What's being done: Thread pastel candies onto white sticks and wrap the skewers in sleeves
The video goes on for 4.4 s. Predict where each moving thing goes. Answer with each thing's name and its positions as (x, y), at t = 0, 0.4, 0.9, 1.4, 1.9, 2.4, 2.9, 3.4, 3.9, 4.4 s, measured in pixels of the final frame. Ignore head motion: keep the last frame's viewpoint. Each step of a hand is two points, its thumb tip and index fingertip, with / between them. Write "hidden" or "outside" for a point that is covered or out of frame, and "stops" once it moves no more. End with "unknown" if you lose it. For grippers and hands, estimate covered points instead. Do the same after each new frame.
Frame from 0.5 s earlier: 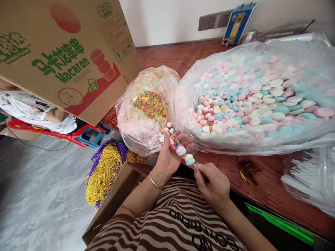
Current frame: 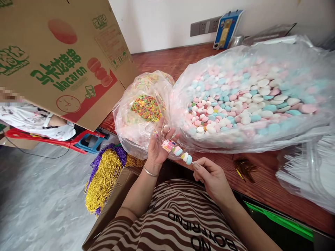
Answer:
pastel candy skewer: (179, 152) (177, 153) (180, 152) (177, 153) (182, 148) (182, 151) (183, 152) (181, 148) (180, 146) (182, 141)
clear printed candy sleeve: (164, 142) (168, 139) (169, 140) (169, 140) (175, 138) (170, 141) (178, 142) (174, 140) (175, 138) (178, 136)
left hand: (154, 130)/(161, 121) (165, 125)/(168, 129) (161, 125)/(170, 128) (164, 125)/(173, 129) (178, 132)/(185, 134) (169, 124)/(171, 121) (176, 126)/(184, 128) (173, 124)/(177, 126) (178, 128)/(184, 131) (177, 127)/(186, 127)
right hand: (195, 163)/(195, 171) (194, 168)/(189, 169) (193, 164)/(189, 173) (190, 170)/(183, 163) (190, 159)/(185, 169) (193, 163)/(190, 159) (191, 161)/(189, 170) (193, 162)/(190, 167) (190, 158)/(189, 164) (192, 158)/(187, 155)

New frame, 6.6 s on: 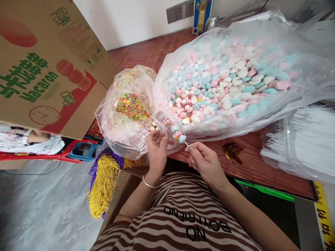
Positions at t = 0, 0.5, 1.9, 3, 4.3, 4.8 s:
pastel candy skewer: (176, 131) (175, 131) (174, 134) (173, 136) (172, 138) (181, 133)
clear printed candy sleeve: (169, 124) (170, 125) (168, 128) (168, 133) (169, 135) (178, 130)
left hand: (167, 136)/(161, 133) (178, 144)/(173, 141) (176, 143)/(177, 145) (182, 148)/(185, 147) (161, 123)/(173, 123) (178, 133)/(188, 134)
right hand: (189, 146)/(186, 152) (187, 148)/(184, 154) (186, 148)/(186, 154) (187, 153)/(181, 143) (181, 151)/(182, 160) (188, 146)/(186, 152)

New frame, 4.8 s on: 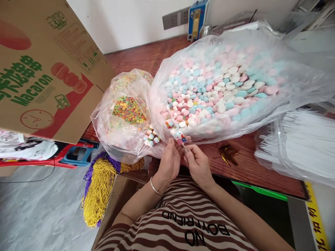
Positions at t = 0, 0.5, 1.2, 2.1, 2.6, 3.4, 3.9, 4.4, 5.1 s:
pastel candy skewer: (178, 137) (174, 138) (175, 137) (180, 142) (175, 141) (174, 138) (201, 145) (201, 143) (197, 140)
clear printed candy sleeve: (175, 133) (169, 133) (172, 131) (177, 137) (173, 136) (174, 135) (206, 143) (207, 140) (200, 136)
gold twist tie: hidden hidden hidden hidden hidden (224, 157) (187, 146) (190, 150) (190, 152)
left hand: (174, 137)/(185, 137) (187, 146)/(188, 155) (183, 144)/(186, 142) (187, 152)/(189, 155) (187, 151)/(184, 152) (180, 148)/(179, 150) (187, 152)/(190, 152) (188, 150)/(191, 148) (193, 151)/(189, 151)
right hand: (184, 149)/(183, 155) (187, 153)/(194, 138) (186, 159)/(183, 147) (188, 154)/(186, 160) (188, 160)/(187, 168) (232, 149)/(233, 156) (199, 152)/(198, 154) (198, 151)/(198, 154) (192, 152)/(190, 153)

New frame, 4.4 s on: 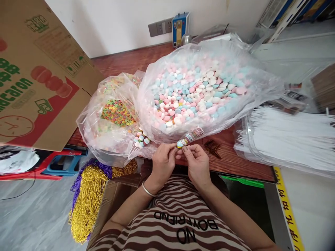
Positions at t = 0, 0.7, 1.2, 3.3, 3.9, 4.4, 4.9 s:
pastel candy skewer: (186, 140) (182, 138) (172, 162) hidden hidden hidden hidden
clear printed candy sleeve: (191, 137) (184, 134) (170, 168) hidden hidden hidden hidden
clear printed candy sleeve: hidden hidden hidden hidden hidden outside (166, 148)
left hand: (175, 148)/(177, 145) (178, 147)/(176, 148) (157, 154)/(156, 152) unknown
right hand: (183, 147)/(184, 150) (177, 149)/(176, 150) (178, 153)/(180, 156) (321, 66)/(301, 75) (260, 85)/(265, 85) (308, 53)/(307, 63) (174, 151)/(177, 151)

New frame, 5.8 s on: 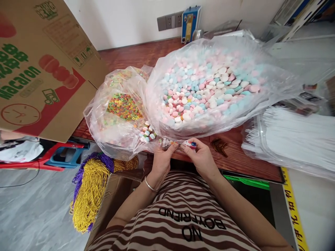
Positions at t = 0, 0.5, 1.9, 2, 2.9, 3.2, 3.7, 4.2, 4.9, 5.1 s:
clear printed candy sleeve: (176, 144) (174, 144) (169, 143) (170, 143) (175, 143) (177, 144) (176, 143) (169, 143) (138, 146) (102, 155)
left hand: (178, 142)/(173, 139) (177, 140)/(170, 133) (165, 137)/(166, 139) (166, 138)/(167, 138) (175, 140)/(173, 143) (177, 138)/(177, 138) (175, 138)/(174, 140) (168, 137)/(167, 138) (130, 133)/(134, 146) (97, 142)/(103, 155)
right hand: (181, 146)/(185, 148) (183, 143)/(190, 150) (183, 145)/(186, 142) (183, 147)/(185, 139) (188, 145)/(183, 146) (186, 150)/(184, 146) (187, 146)/(181, 144) (177, 146)/(175, 138) (167, 147)/(163, 146) (151, 150)/(150, 153)

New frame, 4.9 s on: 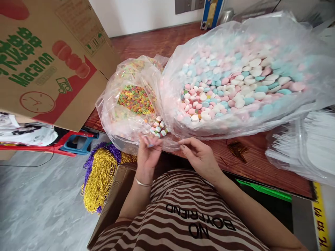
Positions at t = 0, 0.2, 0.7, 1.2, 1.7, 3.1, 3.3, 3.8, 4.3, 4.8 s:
clear printed candy sleeve: (151, 144) (114, 150) (119, 144) (122, 143) (145, 137) (152, 135) (154, 134) (152, 128) (152, 129) (157, 131)
left hand: (143, 129)/(146, 143) (110, 137)/(115, 150) (113, 138)/(120, 150) (114, 137)/(122, 146) (139, 129)/(143, 135) (151, 129)/(151, 132) (151, 127)/(152, 130) (155, 123)/(156, 125) (158, 121)/(158, 130) (160, 119)/(163, 125)
right hand: (181, 147)/(178, 146) (163, 147)/(161, 150) (143, 133)/(144, 134) (142, 135)/(143, 137) (202, 133)/(198, 131) (206, 150)/(201, 149) (199, 157)/(196, 151) (192, 159)/(185, 155) (188, 160)/(185, 165) (188, 161)/(183, 158)

